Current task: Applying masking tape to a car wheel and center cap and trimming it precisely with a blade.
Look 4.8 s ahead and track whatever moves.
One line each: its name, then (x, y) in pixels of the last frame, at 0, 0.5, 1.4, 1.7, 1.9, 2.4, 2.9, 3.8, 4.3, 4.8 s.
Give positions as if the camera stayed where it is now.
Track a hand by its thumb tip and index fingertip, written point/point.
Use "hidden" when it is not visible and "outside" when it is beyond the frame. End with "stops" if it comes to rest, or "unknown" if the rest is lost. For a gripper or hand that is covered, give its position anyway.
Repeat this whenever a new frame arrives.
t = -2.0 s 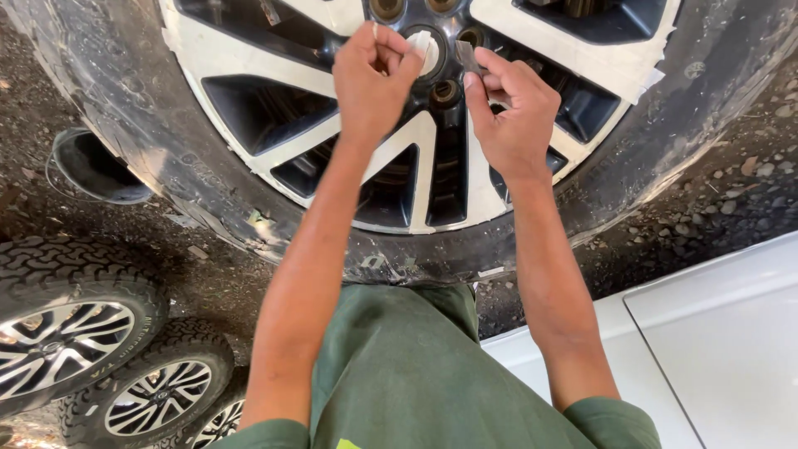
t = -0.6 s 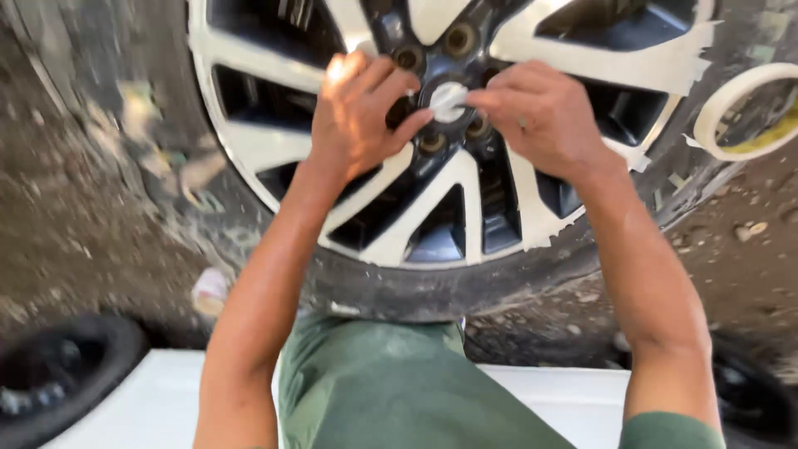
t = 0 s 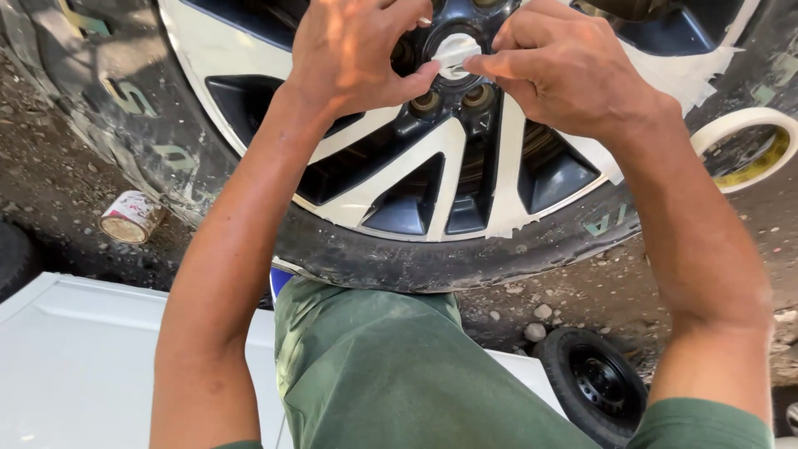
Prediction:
small metal razor blade: (459, 67) (454, 65) hidden hidden hidden (498, 52) (441, 70) (454, 58) (468, 62) (469, 65)
left hand: (428, 60)/(410, 26) (428, 64)/(410, 27) (420, 83)/(399, 49) (415, 80)/(400, 49) (414, 78)/(397, 48) (423, 74)/(397, 41) (421, 77)/(399, 38) (407, 48)/(400, 55) unknown
right hand: (492, 68)/(477, 67) (507, 59)/(471, 63) (493, 86)/(477, 67) (485, 95)/(491, 70) (498, 103)/(504, 77) (497, 62)/(469, 41) (452, 71)/(455, 56) (457, 69)/(456, 67) (465, 71)/(468, 71) (455, 71)/(465, 71)

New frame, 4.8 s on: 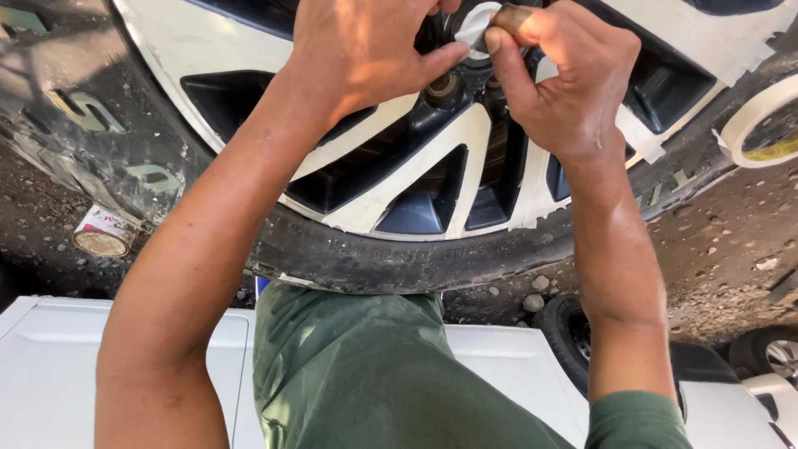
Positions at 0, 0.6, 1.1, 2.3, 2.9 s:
small metal razor blade: (509, 17) (519, 72) (494, 47) (489, 50) (490, 53)
tiny masking tape scrap: hidden (461, 7) (463, 0) outside outside
left hand: (455, 55)/(430, 16) (459, 53)/(445, 10) (464, 50)/(440, 16) stops
right hand: (490, 26)/(504, 25) (526, 85)/(526, 55) (503, 58)/(506, 42) (501, 62)/(501, 51) (502, 64)/(501, 47)

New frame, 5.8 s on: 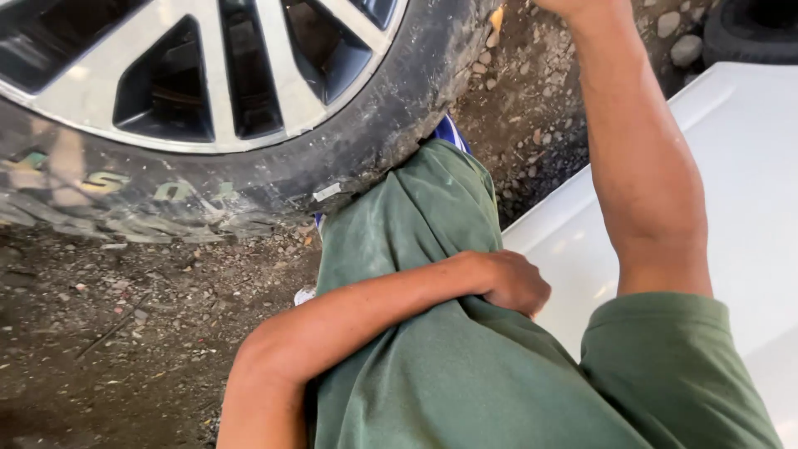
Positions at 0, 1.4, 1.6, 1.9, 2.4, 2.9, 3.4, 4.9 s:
left hand: (532, 331)/(519, 320) (549, 287)/(556, 280) (594, 240)/(592, 234) (409, 10)/(404, 8) outside outside outside outside

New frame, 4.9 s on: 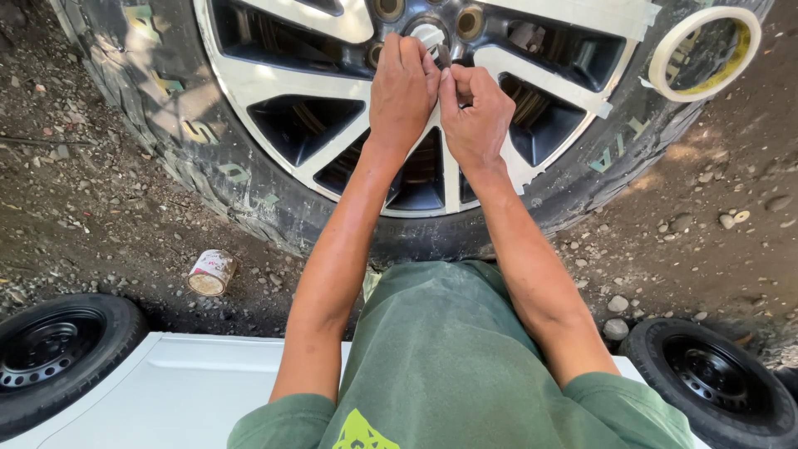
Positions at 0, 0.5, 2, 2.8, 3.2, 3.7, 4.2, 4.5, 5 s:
small metal razor blade: (444, 57) (445, 56) (516, 129) (458, 82) (423, 52) (370, 5) (367, 9) outside outside
tiny masking tape scrap: hidden hidden (458, 102) (348, 180) hidden hidden hidden hidden hidden
left hand: (432, 61)/(418, 55) (432, 61)/(419, 55) (448, 141)/(444, 104) (352, 181)/(340, 188) (337, 142)/(338, 140) (372, 76)/(354, 87) (370, 50)/(351, 86) (360, 38)/(346, 69) (368, 30)/(355, 66)
right hand: (445, 73)/(452, 72) (445, 74)/(453, 72) (522, 139)/(525, 138) (430, 130)/(418, 82) (439, 56)/(433, 40) outside outside outside outside

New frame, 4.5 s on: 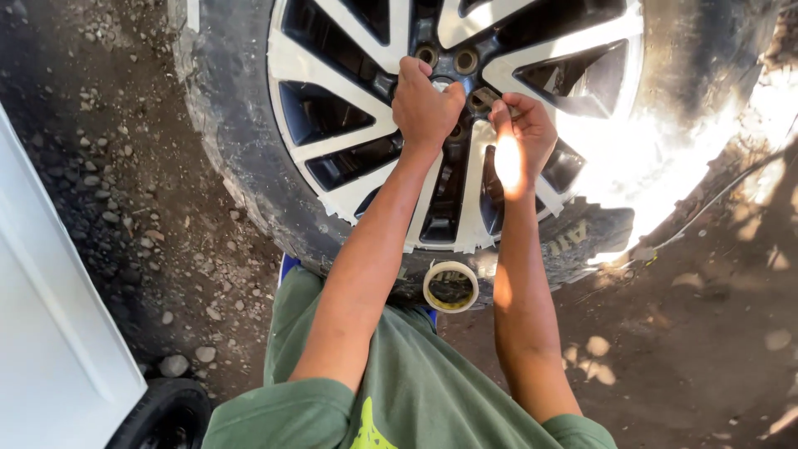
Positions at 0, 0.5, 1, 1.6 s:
small metal razor blade: (486, 97) (493, 92) (497, 95) (494, 114)
left hand: (449, 85)/(423, 72) (455, 92)/(425, 80) (458, 95)/(424, 85) (471, 116)/(451, 116)
right hand: (498, 105)/(503, 98) (503, 99)/(508, 93) (508, 104)/(514, 95) (500, 124)/(509, 110)

